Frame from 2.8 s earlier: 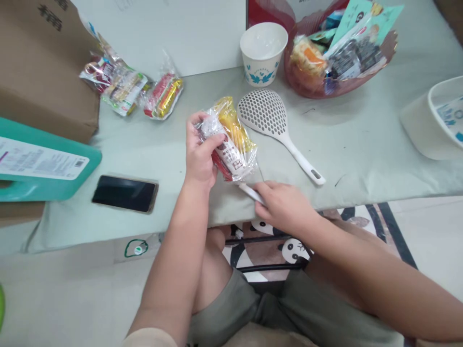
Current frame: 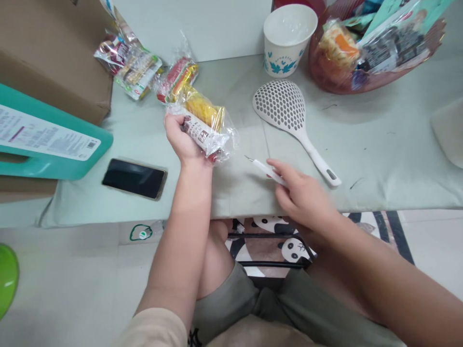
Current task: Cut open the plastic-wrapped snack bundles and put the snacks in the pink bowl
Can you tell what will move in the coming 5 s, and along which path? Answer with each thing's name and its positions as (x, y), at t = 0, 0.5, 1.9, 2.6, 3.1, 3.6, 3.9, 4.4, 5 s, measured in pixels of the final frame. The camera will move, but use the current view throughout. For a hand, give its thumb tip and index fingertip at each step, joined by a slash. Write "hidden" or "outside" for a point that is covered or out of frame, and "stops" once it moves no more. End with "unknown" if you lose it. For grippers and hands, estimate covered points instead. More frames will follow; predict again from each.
white utility knife: (269, 172) (306, 181) stops
bunch of red, white and yellow snack packets: (203, 124) (256, 161) (246, 166) (247, 159) (240, 162) (240, 162) (243, 163) (259, 159) (261, 167)
clear plastic wrap: (208, 127) (254, 163) (248, 165) (250, 156) (240, 157) (241, 153) (227, 153) (231, 156) (229, 149)
left hand: (189, 115)/(218, 119) (255, 133)/(258, 123) (238, 141)/(243, 132) (237, 166)/(228, 178) (194, 157)/(185, 168) (217, 154)/(214, 162) (209, 138)/(208, 145) (210, 130)/(236, 144) (200, 117)/(211, 121)
right hand: (279, 185)/(263, 165) (286, 166)/(291, 141) (269, 168)/(259, 166) (269, 166)/(259, 170) (296, 157)/(287, 161) (256, 181)/(242, 180) (246, 172)/(252, 151) (253, 162)/(259, 140) (261, 156)/(247, 168)

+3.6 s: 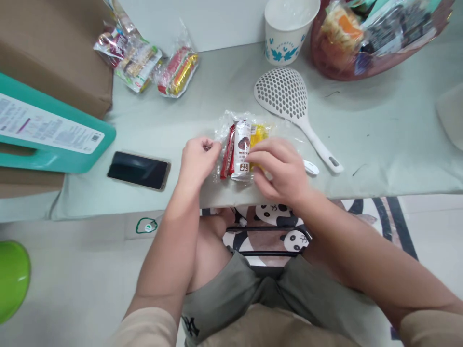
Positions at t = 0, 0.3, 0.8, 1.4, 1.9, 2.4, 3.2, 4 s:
bunch of red, white and yellow snack packets: (242, 149) (245, 151) (261, 146) (264, 152) (273, 155) (286, 148) (414, 57) (371, 12)
clear plastic wrap: (242, 143) (229, 142) (234, 143) (231, 137) (216, 146) (220, 144) (248, 125) (247, 121)
left hand: (219, 145)/(217, 152) (211, 127)/(210, 135) (213, 116)/(238, 131) (202, 105)/(214, 108) (169, 92)/(177, 98) (170, 106)/(174, 110) (196, 91)/(200, 95) (204, 86)/(208, 91)
right hand: (259, 167)/(245, 166) (248, 160)/(254, 140) (256, 147)/(261, 129) (263, 141)/(249, 155) (285, 143)/(254, 147) (310, 139)/(271, 141) (425, 53)/(401, 52) outside

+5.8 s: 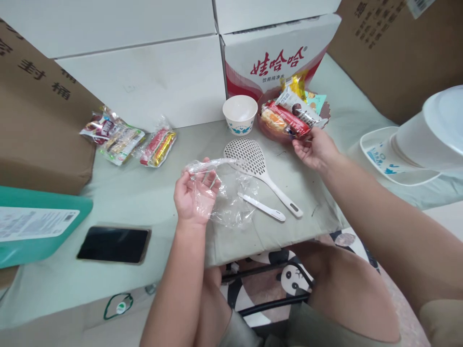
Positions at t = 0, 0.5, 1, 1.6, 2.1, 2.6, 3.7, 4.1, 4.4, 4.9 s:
clear plastic wrap: (224, 192) (224, 191) (226, 189) (227, 188) (224, 189) (223, 191) (244, 215) (243, 219) (252, 231) (231, 218)
pink bowl of snacks: (293, 117) (318, 120) (346, 96) (340, 80) (336, 71) (329, 64) (329, 64) hidden hidden hidden
left hand: (188, 171)/(192, 177) (191, 171)/(194, 175) (195, 170)/(197, 175) (192, 166)/(195, 172) (187, 169)/(193, 174) (188, 170)/(190, 174) (211, 198)/(206, 202) (214, 192)/(217, 183) (234, 204)/(230, 204) (198, 179)/(195, 185)
right hand: (304, 131)/(301, 131) (325, 133)/(322, 132) (342, 109)/(340, 108) unknown

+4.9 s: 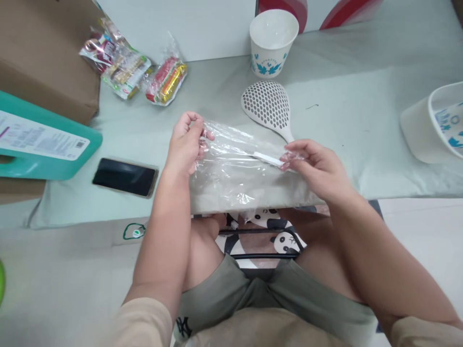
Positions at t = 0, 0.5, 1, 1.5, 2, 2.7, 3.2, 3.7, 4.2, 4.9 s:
clear plastic wrap: (237, 166) (262, 158) (256, 144) (243, 145) (246, 147) (270, 216) (239, 215) (240, 208) (232, 187) (242, 183)
left hand: (205, 117)/(201, 124) (204, 118)/(201, 124) (194, 118)/(193, 122) (194, 118)/(191, 122) (176, 127)/(173, 129) (252, 208)/(250, 198) (226, 204)/(219, 192) (234, 202)/(224, 195) (192, 171)/(174, 177) (193, 165)/(177, 155)
right hand: (287, 161)/(282, 153) (323, 128)/(320, 120) (296, 154)/(329, 111) (286, 158)/(290, 131) (314, 145)/(321, 130) (312, 190)/(311, 173) (282, 205)/(262, 177) (247, 190)/(245, 187) (276, 160)/(285, 171) (298, 162)/(297, 161)

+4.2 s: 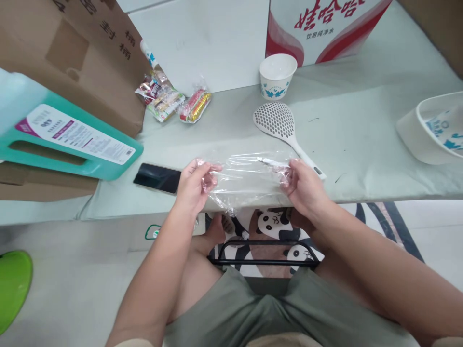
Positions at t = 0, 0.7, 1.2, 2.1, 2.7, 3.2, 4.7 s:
clear plastic wrap: (247, 179) (255, 178) (255, 182) (248, 176) (255, 175) (259, 171) (254, 178)
left hand: (218, 165)/(203, 171) (216, 163)/(204, 156) (225, 170)/(218, 154) (221, 169)/(216, 156) (213, 160)/(210, 156) (221, 173)/(210, 150) (218, 166)/(212, 161)
right hand: (283, 158)/(292, 168) (302, 160)/(301, 159) (288, 169)/(291, 151) (283, 173)/(278, 161) (301, 153)/(305, 142) (306, 154)/(309, 140) (286, 171)/(295, 168)

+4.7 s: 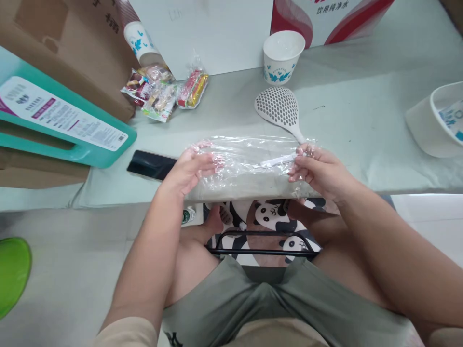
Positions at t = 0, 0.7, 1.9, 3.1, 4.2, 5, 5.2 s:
clear plastic wrap: (253, 167) (251, 171) (250, 198) (279, 173) (264, 185) (267, 181) (261, 183)
left hand: (216, 153)/(210, 149) (207, 147)/(205, 151) (220, 174)/(213, 143) (261, 203)/(252, 208) (265, 181)/(266, 191) (272, 189)/(264, 185) (268, 185)/(262, 184)
right hand: (288, 160)/(297, 158) (307, 148)/(302, 170) (272, 185)/(263, 169) (296, 155)/(285, 147) (273, 192)/(276, 205) (263, 192)/(270, 206) (261, 192)/(265, 196)

